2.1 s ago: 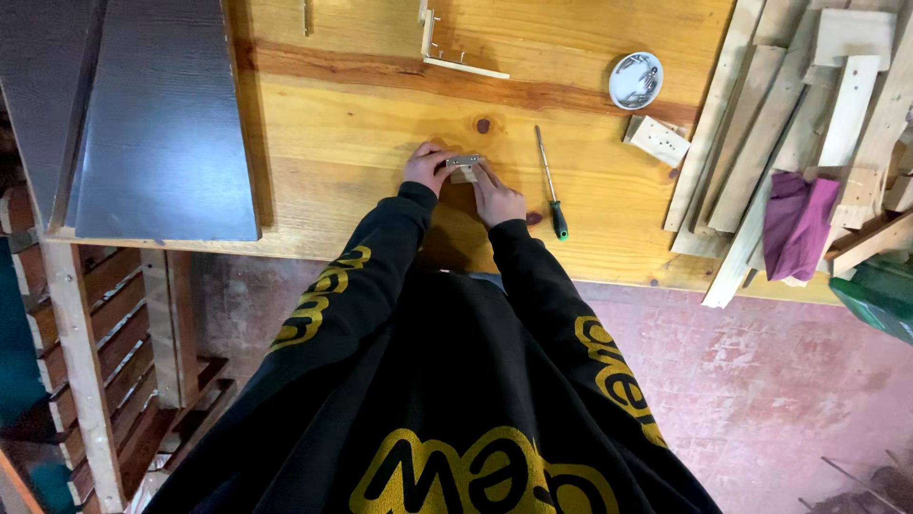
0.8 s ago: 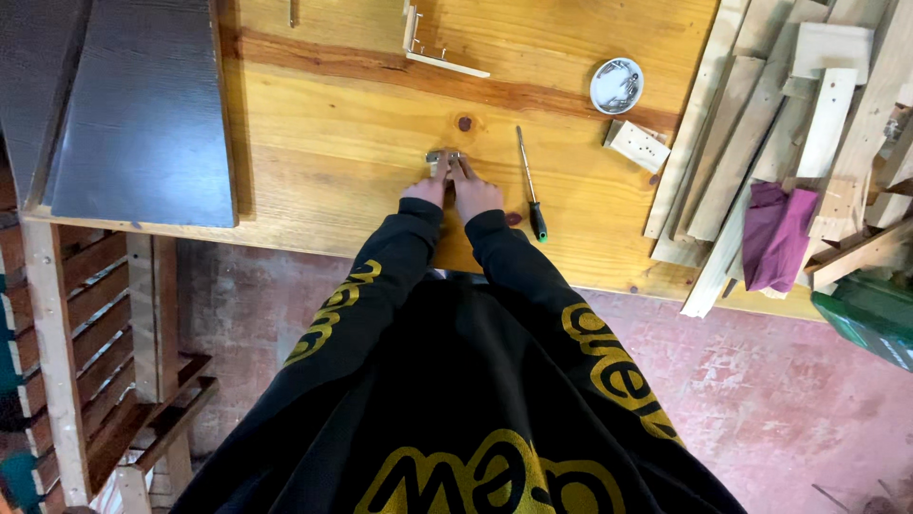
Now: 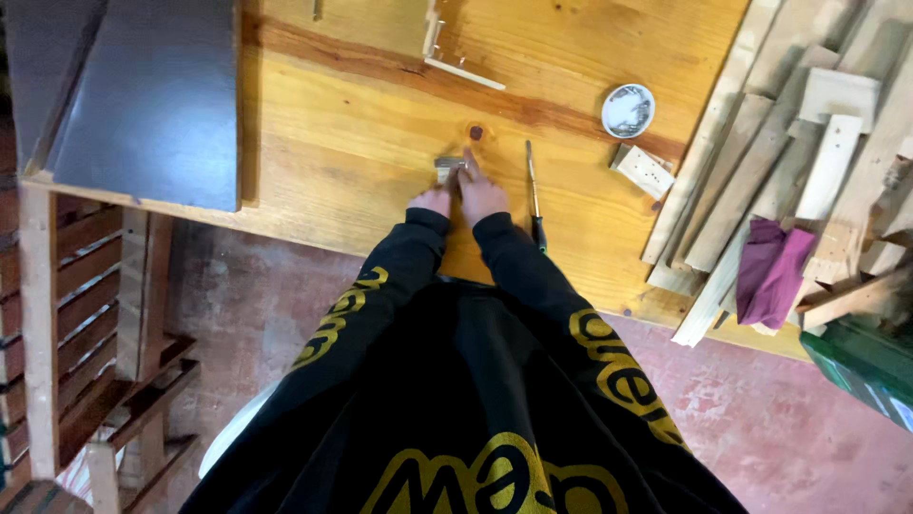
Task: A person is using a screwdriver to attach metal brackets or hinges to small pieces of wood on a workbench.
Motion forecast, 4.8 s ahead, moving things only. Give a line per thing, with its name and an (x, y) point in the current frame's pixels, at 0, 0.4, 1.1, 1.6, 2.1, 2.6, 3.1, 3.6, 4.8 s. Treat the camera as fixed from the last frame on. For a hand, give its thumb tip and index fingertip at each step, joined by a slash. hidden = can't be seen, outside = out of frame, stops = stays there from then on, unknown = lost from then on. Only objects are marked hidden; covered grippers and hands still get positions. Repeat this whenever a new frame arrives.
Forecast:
small wooden block: (449, 174) (450, 168) (451, 166) (459, 162) (459, 160) (457, 154) (456, 154) (458, 156) (451, 152)
left hand: (445, 194)/(451, 195) (447, 188)/(459, 160) (447, 187)/(460, 154) (456, 177)/(463, 154) (454, 171)/(460, 153) (455, 171)/(459, 158) (450, 174)/(455, 171) (449, 175)/(454, 173) (462, 163)/(463, 143)
right hand: (471, 198)/(459, 172) (468, 191)/(461, 172) (474, 189)/(463, 165) (658, 117)/(657, 107) (652, 107)/(654, 103) (473, 146)/(479, 141) (468, 143)/(470, 138) (468, 146)/(467, 142) (464, 149)/(464, 146)

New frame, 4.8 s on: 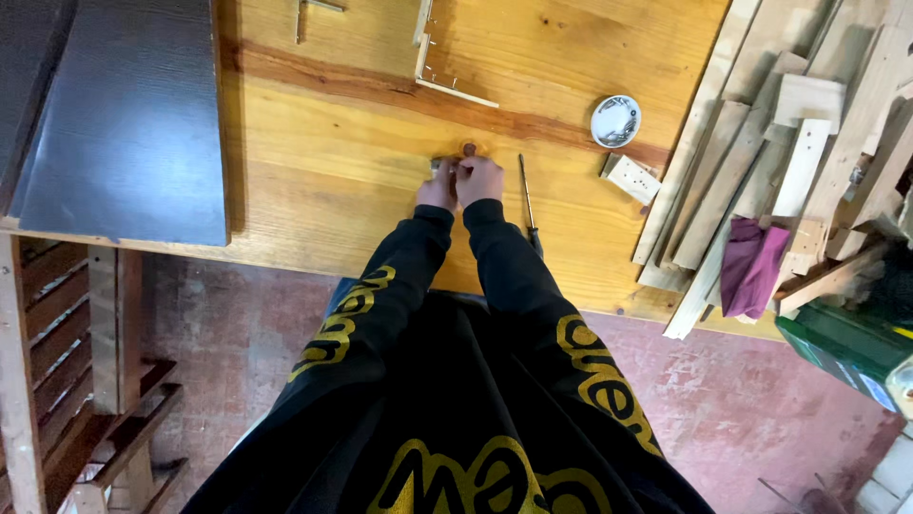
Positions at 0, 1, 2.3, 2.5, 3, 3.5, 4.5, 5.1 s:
screwdriver with black and green handle: (529, 214) (523, 195) (511, 188) (506, 178) (489, 163) (491, 163) stops
small wooden block: (444, 168) (459, 165) stops
small metal hinge: (439, 163) (446, 152) (450, 150) stops
left hand: (456, 179)/(456, 160) (465, 156)/(464, 149) (469, 156)/(468, 150) stops
right hand: (459, 167)/(458, 164) (527, 218)/(541, 209) (516, 202)/(524, 195) (512, 190)/(524, 189) (492, 168)/(509, 168) (515, 176)/(512, 177) (517, 174)/(510, 175) (502, 162)/(516, 169)

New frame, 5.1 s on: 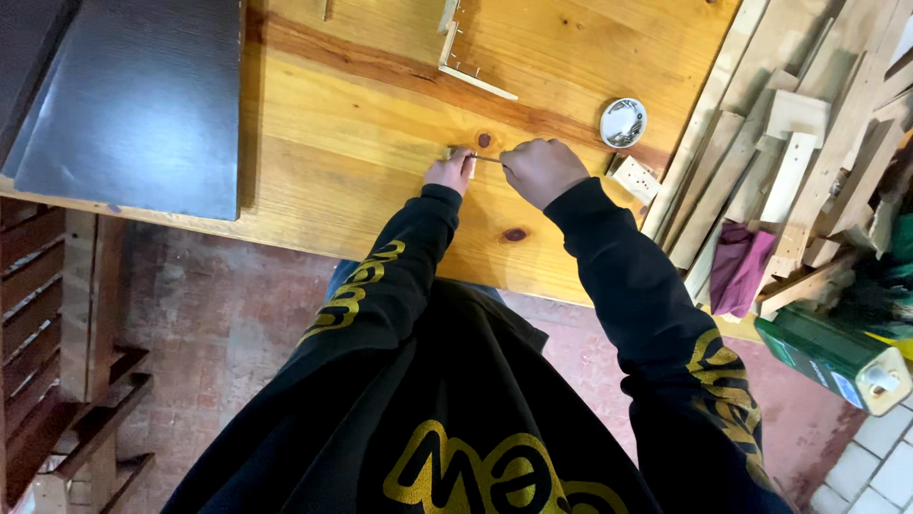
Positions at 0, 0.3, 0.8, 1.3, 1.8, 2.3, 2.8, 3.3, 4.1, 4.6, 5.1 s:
small wooden block: (466, 166) (466, 167) (468, 165) (467, 165) (465, 167) (466, 166) (465, 165) (465, 165) (455, 152) stops
right hand: (510, 165)/(522, 173) (499, 164)/(513, 174) (515, 178)/(514, 180) (519, 172)/(503, 164) (503, 168)/(518, 158) (508, 174)/(512, 180) (508, 165)/(524, 163) (509, 164)/(519, 172) (511, 167)/(519, 172) (501, 163)/(518, 175) (510, 174)/(507, 178)

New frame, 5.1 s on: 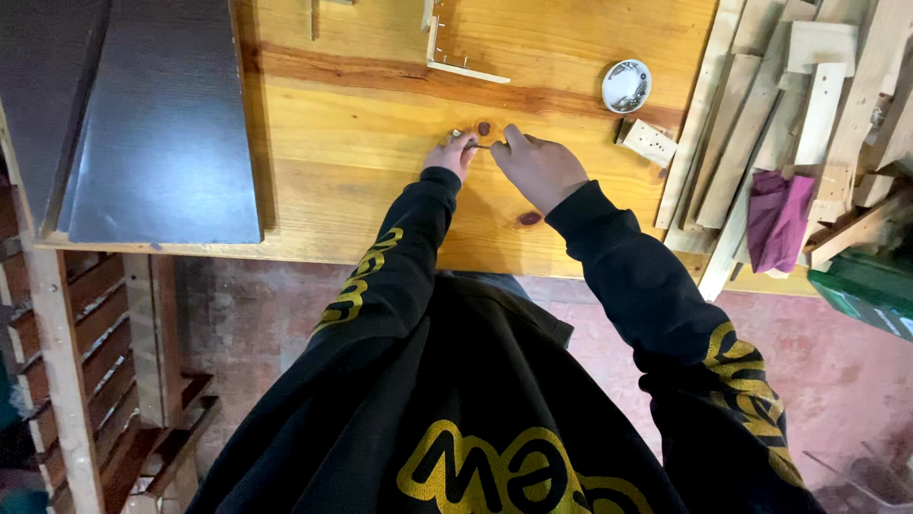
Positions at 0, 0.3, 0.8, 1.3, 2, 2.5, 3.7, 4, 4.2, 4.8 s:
screwdriver with black and green handle: (491, 147) (494, 149) (548, 166) (549, 198) (541, 197) stops
small wooden block: (458, 140) (456, 138) (459, 147) (454, 149) (455, 158) (446, 158) stops
left hand: (474, 147)/(478, 137) (472, 149)/(478, 139) (462, 174)/(463, 167) (451, 144)/(458, 123) (449, 161)/(441, 123) (447, 242)/(438, 214) (412, 202)/(395, 163) (413, 207)/(397, 168) (417, 207)/(401, 172) (425, 191)/(404, 151)
right hand: (509, 152)/(507, 157) (518, 152)/(511, 158) (553, 176)/(579, 179) (546, 221)/(559, 219) (568, 202)/(590, 194) (623, 98)/(618, 104) (646, 91)/(641, 83) (630, 82)/(631, 80) (625, 79)/(626, 80) (631, 74)/(631, 68)

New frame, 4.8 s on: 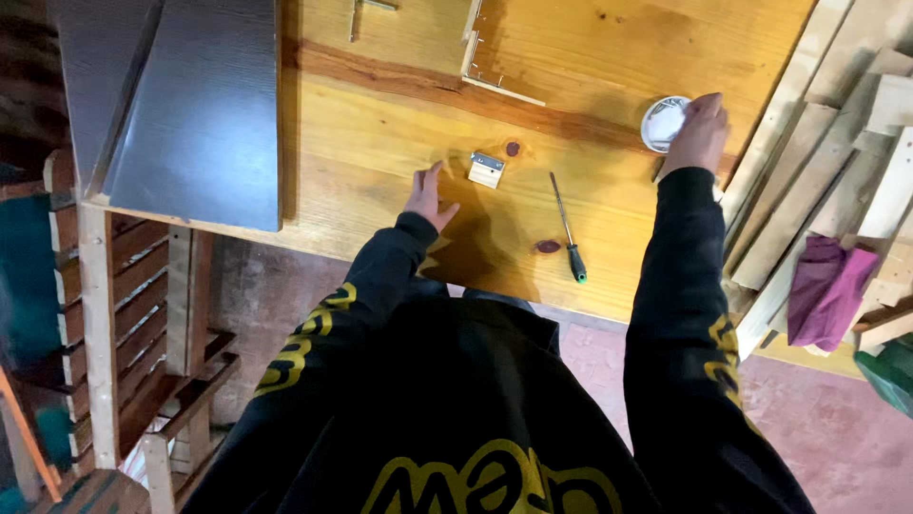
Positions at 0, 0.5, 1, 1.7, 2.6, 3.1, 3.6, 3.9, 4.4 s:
screwdriver with black and green handle: (568, 233) (568, 233) (568, 233) (568, 233) (568, 233) (560, 217) (531, 202) (533, 197) (522, 180)
small wooden block: (485, 171) (496, 172) (493, 174) (493, 173) (496, 170) (503, 170) stops
small metal hinge: (488, 160) (498, 162) (491, 161) (492, 159) (501, 160) (507, 160) stops
small screw: hidden (520, 167) (492, 162) (489, 158) (489, 154) (496, 154) stops
left hand: (457, 204)/(442, 161) (482, 172)/(490, 140) (488, 167)/(487, 151) (488, 167)/(488, 150) (490, 158)/(486, 152) (496, 161)/(493, 154) stops
right hand: (696, 111)/(698, 105) (521, 168)/(523, 166) (495, 168)/(496, 164) (490, 164)/(494, 166) (542, 201)/(573, 185) (558, 229)/(571, 224) (542, 215)/(543, 207) (542, 214)/(547, 205) (538, 191)/(536, 187)

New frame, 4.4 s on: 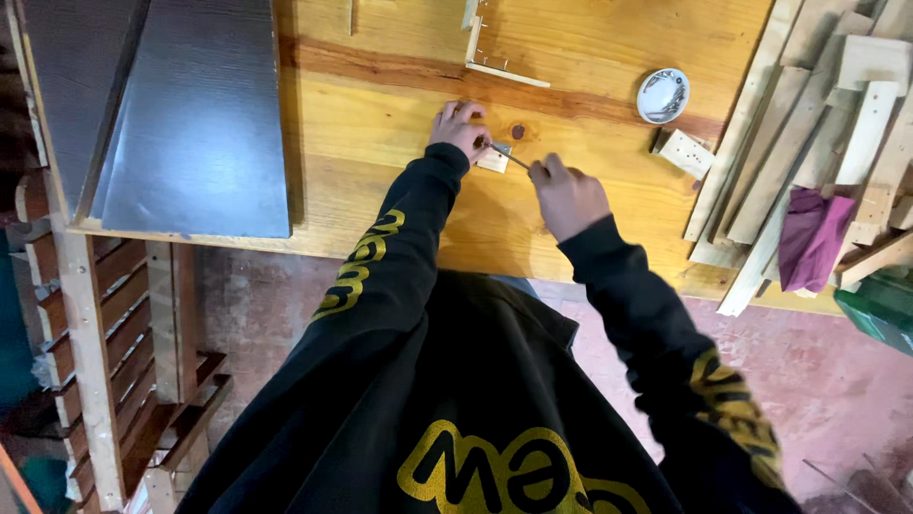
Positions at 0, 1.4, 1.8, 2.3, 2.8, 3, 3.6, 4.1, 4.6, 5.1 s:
screwdriver with black and green handle: (525, 167) (486, 148) (493, 150) (493, 150) (485, 160) (497, 158) (480, 168) (471, 165) (452, 170) (452, 172)
right hand: (541, 177)/(540, 173) (520, 148)/(516, 144) (510, 151)/(532, 151) (518, 155)/(516, 157) (531, 144)/(524, 139) (510, 148)/(515, 149) (511, 149)/(510, 154) (506, 139)/(505, 148) (499, 151)/(498, 160) (505, 150)/(501, 152)

